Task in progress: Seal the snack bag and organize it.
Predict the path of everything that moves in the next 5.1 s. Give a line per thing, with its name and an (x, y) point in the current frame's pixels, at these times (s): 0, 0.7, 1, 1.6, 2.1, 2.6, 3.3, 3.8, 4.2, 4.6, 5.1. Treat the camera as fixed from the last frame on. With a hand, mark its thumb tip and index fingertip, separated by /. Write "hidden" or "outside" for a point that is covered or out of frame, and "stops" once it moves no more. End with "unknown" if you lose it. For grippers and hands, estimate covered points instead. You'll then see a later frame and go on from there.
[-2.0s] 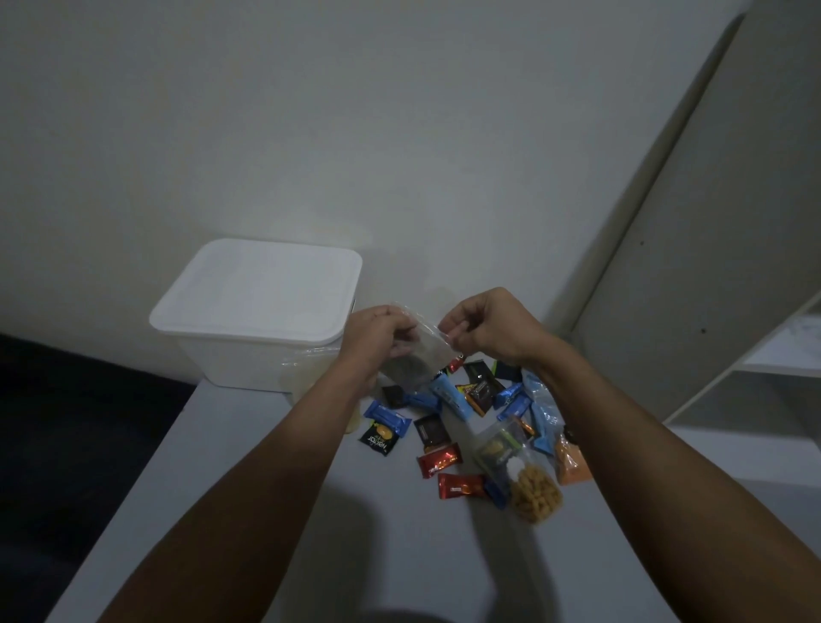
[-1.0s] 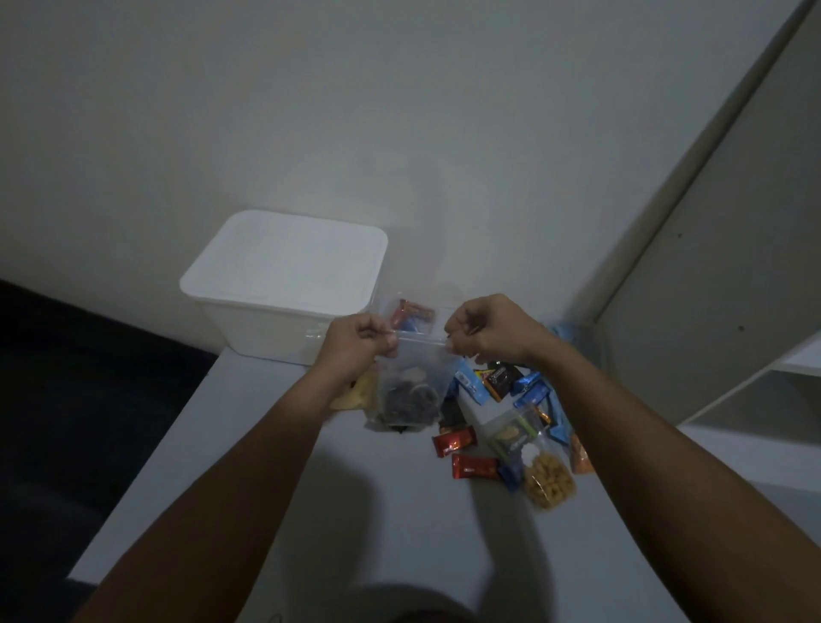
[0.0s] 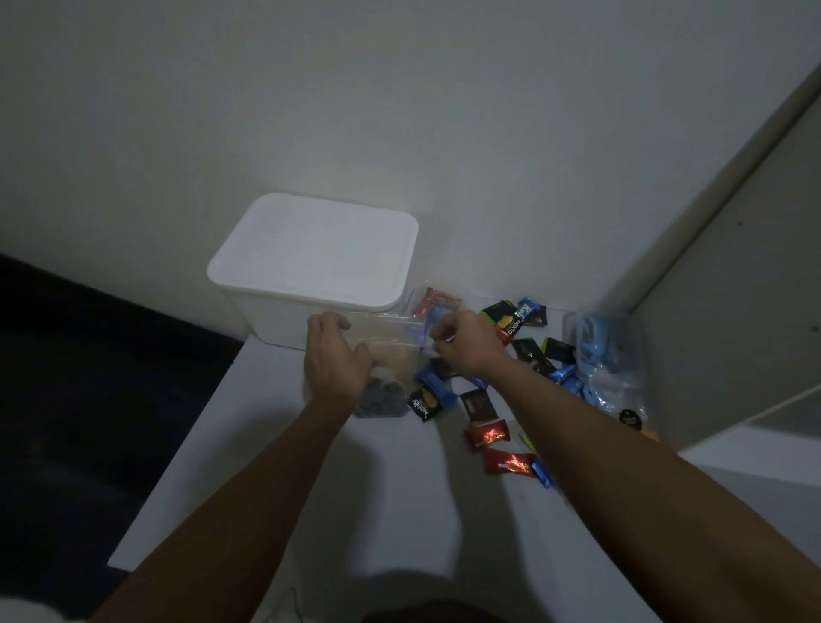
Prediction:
clear zip bag of dark cookies: (384, 384) (436, 399) stops
clear zip bag of yellow snacks: (590, 465) (590, 465) (595, 457) (618, 466) (638, 447) (671, 409) (605, 366) (587, 349) (572, 320) (585, 314) (586, 315)
left hand: (362, 349)/(350, 329) (519, 404)/(514, 400) (538, 417)/(529, 414) (570, 440)/(568, 441) (603, 448)/(599, 451) (585, 370)/(589, 350) (559, 309)/(563, 305) (546, 290)/(549, 288) (524, 262)/(528, 263) (546, 263)/(543, 262) (549, 266)/(547, 264)
right hand: (440, 341)/(435, 336) (573, 398)/(572, 393) (588, 424)/(585, 425) (582, 411)/(593, 432) (636, 432)/(639, 436) (637, 369)/(630, 367) (585, 316)/(586, 317) (562, 294)/(565, 296) (565, 277)/(564, 274) (569, 266)/(566, 264) (564, 269)/(566, 271)

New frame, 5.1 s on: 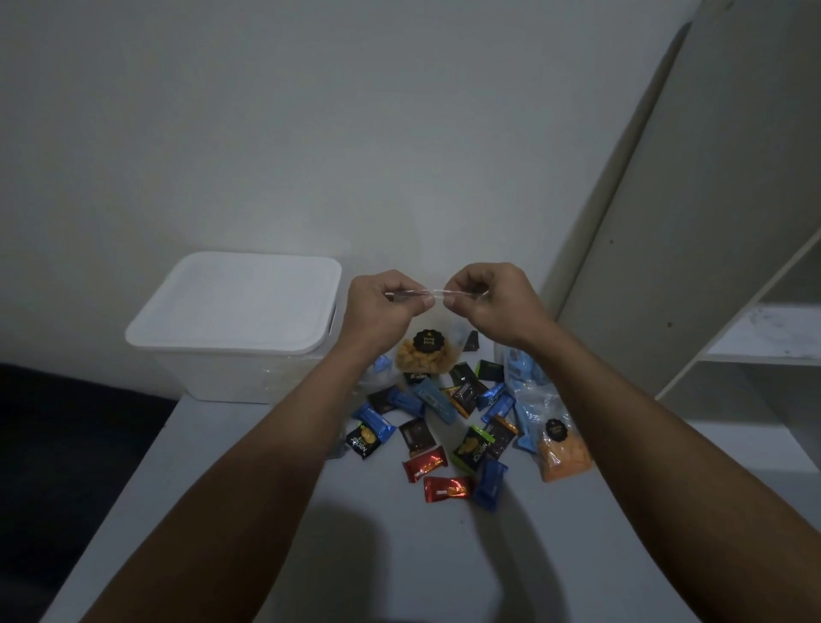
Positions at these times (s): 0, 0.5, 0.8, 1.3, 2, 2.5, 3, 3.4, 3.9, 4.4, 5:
clear zip bag of yellow snacks: (428, 337) (424, 338) (424, 339) (425, 345) (427, 356) (412, 340) (418, 336) (417, 339) (420, 328) (414, 368) (333, 460)
left hand: (430, 296)/(428, 295) (421, 296)/(417, 296) (409, 299)/(405, 295) (408, 302)/(406, 298) (420, 315)/(418, 310) (394, 298)/(393, 294) (409, 294)/(404, 318) (409, 301)/(411, 304) (412, 307)/(414, 310) (372, 326)/(375, 310) (313, 441)/(307, 440)
right hand: (445, 297)/(446, 299) (453, 300)/(455, 298) (451, 302)/(455, 301) (440, 306)/(443, 308) (430, 311)/(430, 316) (441, 316)/(447, 311) (446, 303)/(448, 304) (442, 309)/(447, 304) (444, 298)/(442, 309) (440, 319)/(438, 327) (370, 423)/(368, 427)

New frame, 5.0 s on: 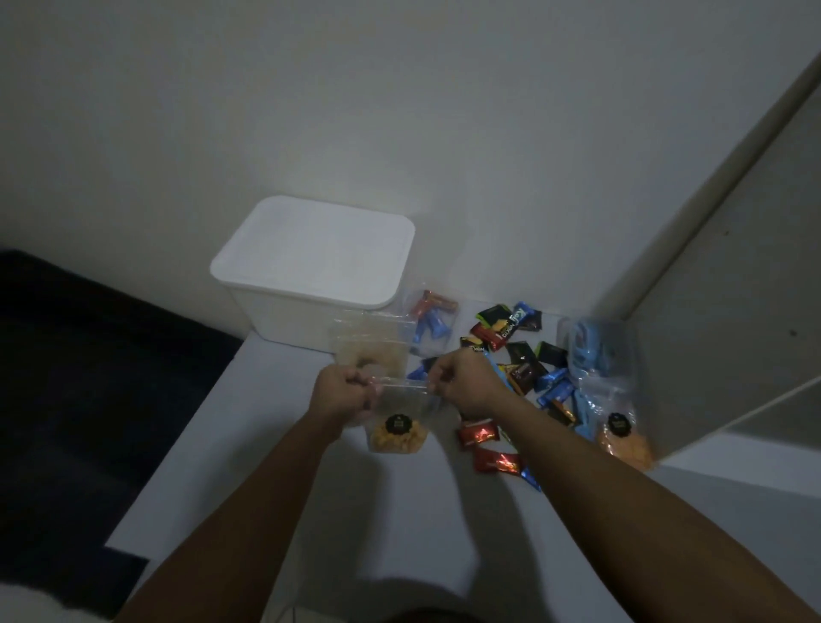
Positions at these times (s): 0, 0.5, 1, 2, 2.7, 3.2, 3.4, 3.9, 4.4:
clear zip bag of yellow snacks: (399, 416) (382, 400) (395, 401) stops
clear zip bag of orange snacks: (620, 425) (620, 425) (620, 425) (634, 432) (616, 419) (538, 386) (519, 367) (491, 340) (495, 326)
left hand: (378, 395)/(374, 393) (355, 378)/(352, 366) (492, 403)/(484, 391) (597, 416)/(587, 412) (590, 395)/(575, 406) (534, 360)/(527, 362) (501, 347)/(502, 342) (479, 319)/(476, 313) (481, 298)/(480, 272)
right hand: (435, 387)/(434, 390) (426, 369)/(424, 359) (541, 375)/(545, 373) (632, 397)/(617, 384) (627, 405)/(612, 393) (558, 363)/(548, 358) (528, 340)/(526, 336) (512, 324)/(498, 307) (533, 305)/(511, 279)

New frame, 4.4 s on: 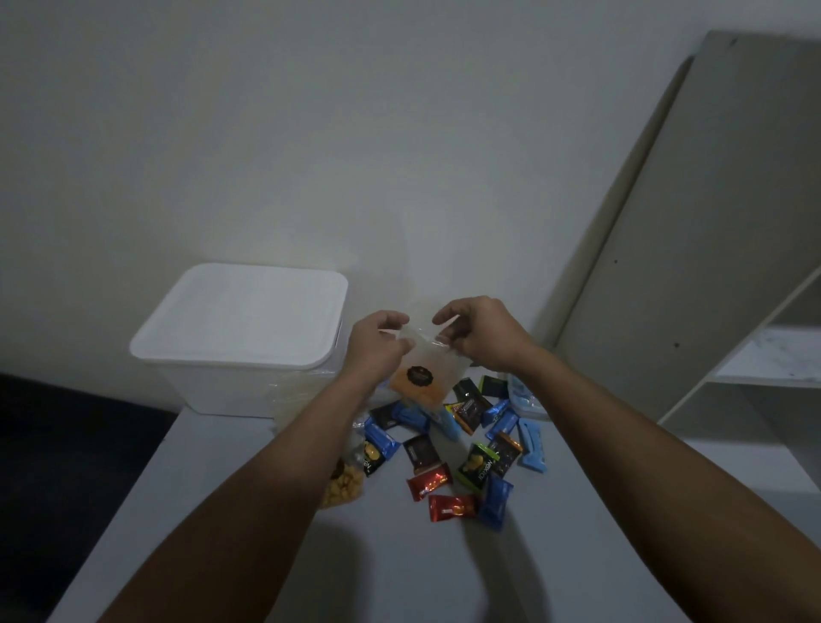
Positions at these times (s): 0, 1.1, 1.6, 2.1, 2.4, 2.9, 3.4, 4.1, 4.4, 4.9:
clear zip bag of orange snacks: (425, 370) (423, 358) (417, 345) (424, 340) (421, 341) (415, 337) (418, 341) (425, 347) (414, 343) (414, 350)
left hand: (413, 342)/(410, 318) (408, 317)/(406, 315) (411, 307)/(408, 302) (417, 300)/(416, 297) (418, 299)/(417, 295) (402, 298)/(400, 297) (423, 302)/(418, 297) (422, 309)/(418, 303) (404, 302)/(403, 299) (418, 305)/(414, 304)
right hand: (462, 344)/(439, 321) (451, 307)/(444, 278) (440, 318)/(440, 286) (439, 303)/(438, 284) (431, 301)/(432, 282) (444, 301)/(451, 277) (437, 308)/(452, 285) (442, 310)/(464, 295) (441, 310)/(459, 287) (431, 312)/(444, 286)

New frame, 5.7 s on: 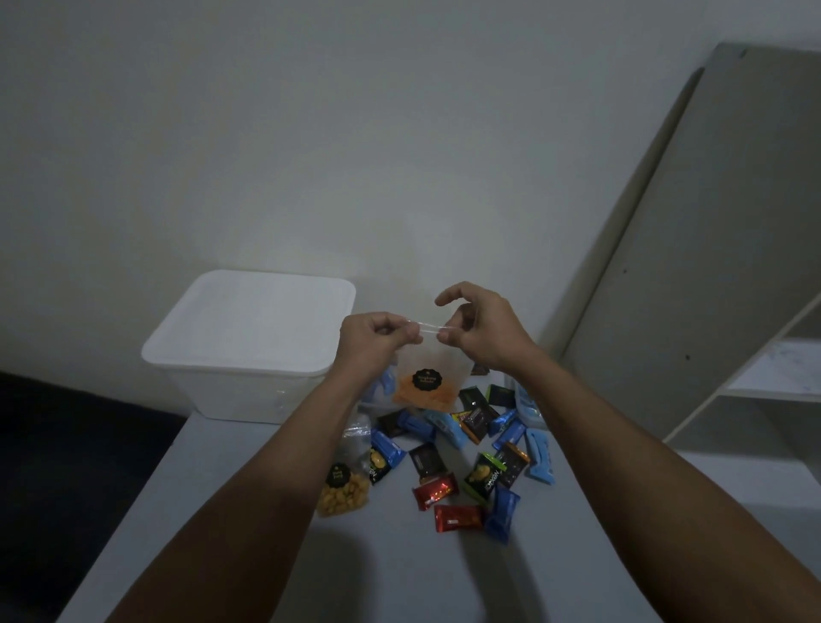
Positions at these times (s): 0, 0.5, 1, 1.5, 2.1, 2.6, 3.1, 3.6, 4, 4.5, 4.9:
clear zip bag of orange snacks: (430, 371) (432, 371) (423, 382) (413, 379) (411, 369) (419, 378) (423, 385) (405, 428) (360, 481) (341, 502) (330, 492)
left hand: (415, 328)/(414, 328) (423, 329)/(420, 328) (418, 324)/(422, 326) (415, 330)/(413, 329) (399, 320)/(383, 317) (414, 339)/(416, 341) (405, 355)/(416, 362) (378, 406)/(380, 395) (340, 439)/(342, 442) (313, 483)/(310, 492) (280, 435)/(283, 431)
right hand: (440, 335)/(438, 304) (433, 336)/(439, 308) (441, 340)/(439, 306) (445, 351)/(449, 306) (449, 342)/(448, 312) (442, 354)/(446, 314) (451, 354)/(454, 321) (434, 380)/(427, 353) (391, 435)/(385, 417) (372, 457)/(362, 453) (364, 412)/(360, 411)

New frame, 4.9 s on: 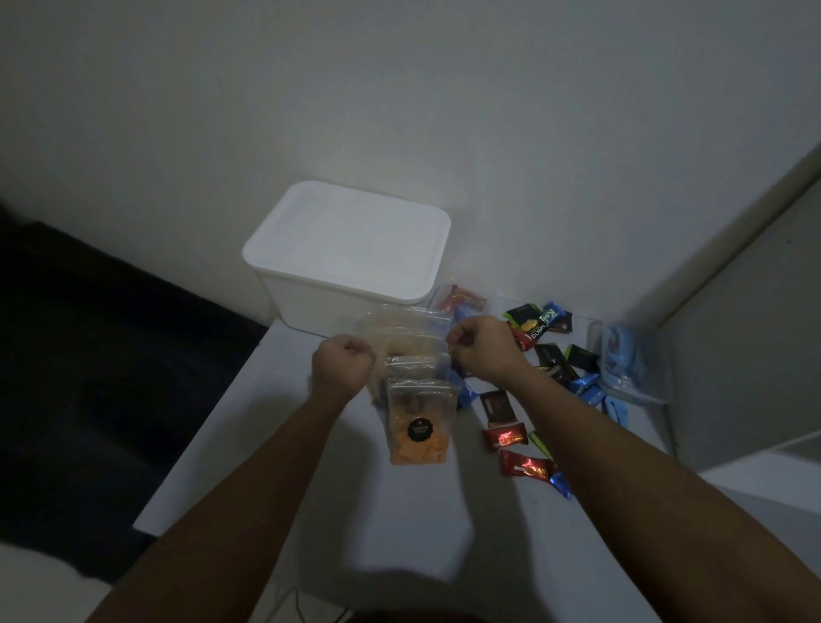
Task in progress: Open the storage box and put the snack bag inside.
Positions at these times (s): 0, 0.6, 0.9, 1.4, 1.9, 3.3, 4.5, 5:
clear zip bag of yellow snacks: (416, 369) (416, 369) (416, 369) (416, 369) (416, 369) (416, 369) (420, 377) (390, 390)
clear zip bag of orange snacks: (419, 425) (419, 425) (419, 425) (419, 425) (419, 425) (419, 425) (420, 430) (453, 380)
white storage box lid: (350, 240) (354, 235) (348, 233) (336, 204) (239, 277) (225, 480) (254, 464) (254, 464)
left hand: (369, 356)/(373, 352) (277, 241)/(254, 235) (264, 243)/(248, 247) (243, 214)/(229, 219) (126, 260)/(115, 288) (268, 399)/(252, 387) (391, 375)/(397, 377) (385, 354)/(388, 356)
right hand: (454, 349)/(450, 347) (417, 270)/(436, 268) (419, 279)/(434, 279) (412, 251)/(427, 249) (339, 301)/(357, 312) (355, 435)/(370, 441) (456, 393)/(451, 387) (486, 342)/(484, 337)

